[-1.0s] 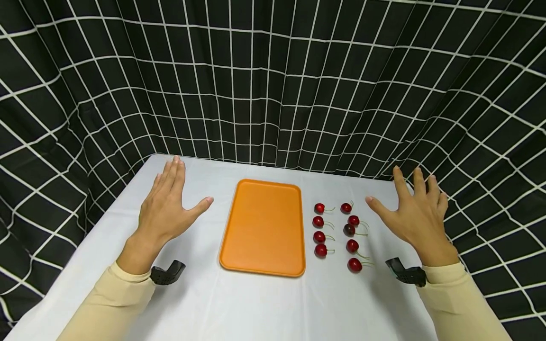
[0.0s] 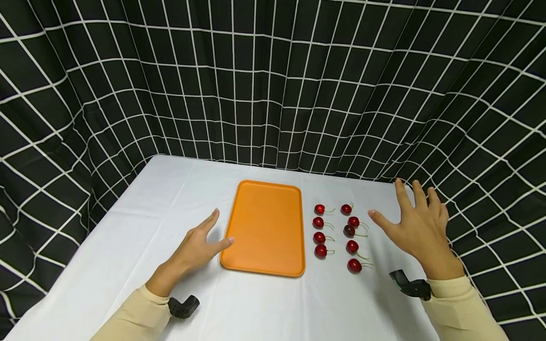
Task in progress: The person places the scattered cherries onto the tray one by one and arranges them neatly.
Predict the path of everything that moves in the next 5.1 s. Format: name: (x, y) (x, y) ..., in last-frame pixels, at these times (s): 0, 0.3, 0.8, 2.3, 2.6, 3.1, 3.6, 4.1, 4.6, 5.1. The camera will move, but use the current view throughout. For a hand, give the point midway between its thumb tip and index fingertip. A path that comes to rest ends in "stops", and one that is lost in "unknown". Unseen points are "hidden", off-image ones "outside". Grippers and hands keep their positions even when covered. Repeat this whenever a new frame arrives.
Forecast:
red cherry: (354, 266) (354, 266) (354, 266) (354, 266) (353, 267) (354, 267) (351, 230) (318, 200) (290, 180) (272, 175)
left hand: (230, 224) (237, 238) (236, 251) unknown
right hand: (391, 195) (393, 197) (395, 201) (369, 265) (368, 268) (370, 270) (367, 235) (336, 203) (308, 183) (287, 179)

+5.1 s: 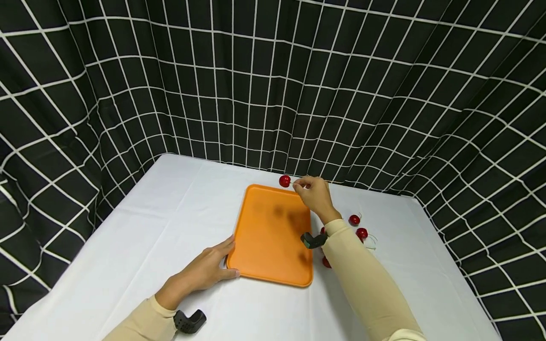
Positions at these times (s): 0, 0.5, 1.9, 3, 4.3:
red cherry: (285, 181) (265, 184) (259, 189) stops
right hand: (299, 186) (279, 188) (271, 192) (293, 180) (347, 248)

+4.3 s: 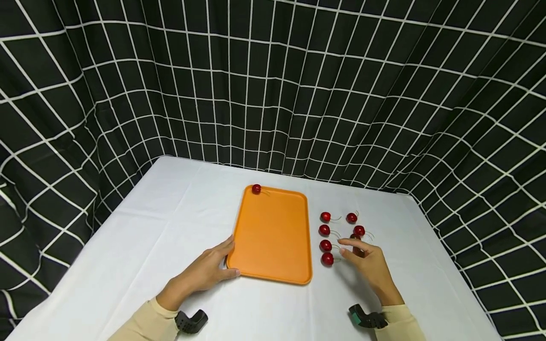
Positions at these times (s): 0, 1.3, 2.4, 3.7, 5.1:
red cherry: (328, 259) (328, 258) (320, 204) (269, 178) (257, 196)
right hand: (345, 246) (342, 260) (335, 207) (283, 181) (268, 198)

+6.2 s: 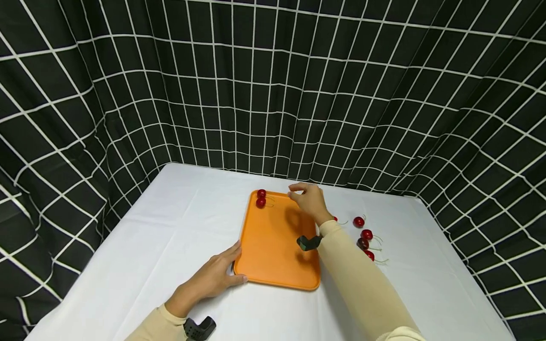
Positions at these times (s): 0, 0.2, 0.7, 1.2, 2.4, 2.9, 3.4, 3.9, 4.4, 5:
red cherry: (369, 256) (369, 256) (369, 256) (369, 256) (369, 256) (369, 255) (372, 240) (359, 220) (330, 204) (296, 198)
right hand: (294, 191) (308, 188) (354, 199) (383, 229) (381, 262) (382, 264) (384, 247) (370, 227) (343, 211) (309, 203)

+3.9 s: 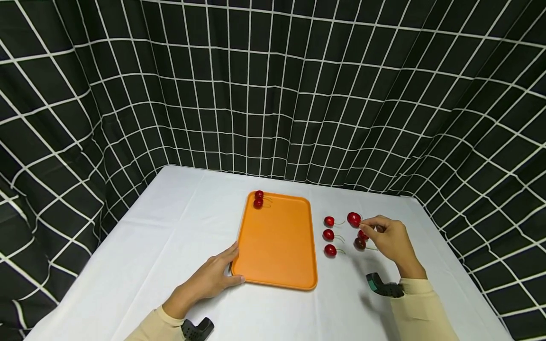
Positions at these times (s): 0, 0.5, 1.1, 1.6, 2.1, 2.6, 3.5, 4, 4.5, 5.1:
red cherry: (354, 220) (326, 203) (292, 198) (272, 198) (261, 204) (257, 211) stops
right hand: (366, 226) (339, 211) (305, 203) (284, 202) (272, 208) (268, 213) (267, 215) (268, 215) (270, 213) (294, 196)

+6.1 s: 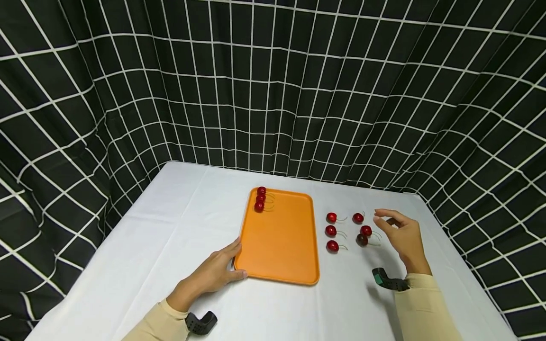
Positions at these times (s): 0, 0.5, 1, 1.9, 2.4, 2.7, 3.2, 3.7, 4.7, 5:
dark red cherry: (362, 240) (362, 240) (362, 240) (362, 240) (368, 230) (370, 213) (350, 195) (317, 188) (271, 198) (263, 204)
right hand: (381, 215) (380, 236) (376, 243) (375, 248) (380, 236) (383, 221) (365, 202) (333, 195) (285, 202) (277, 208)

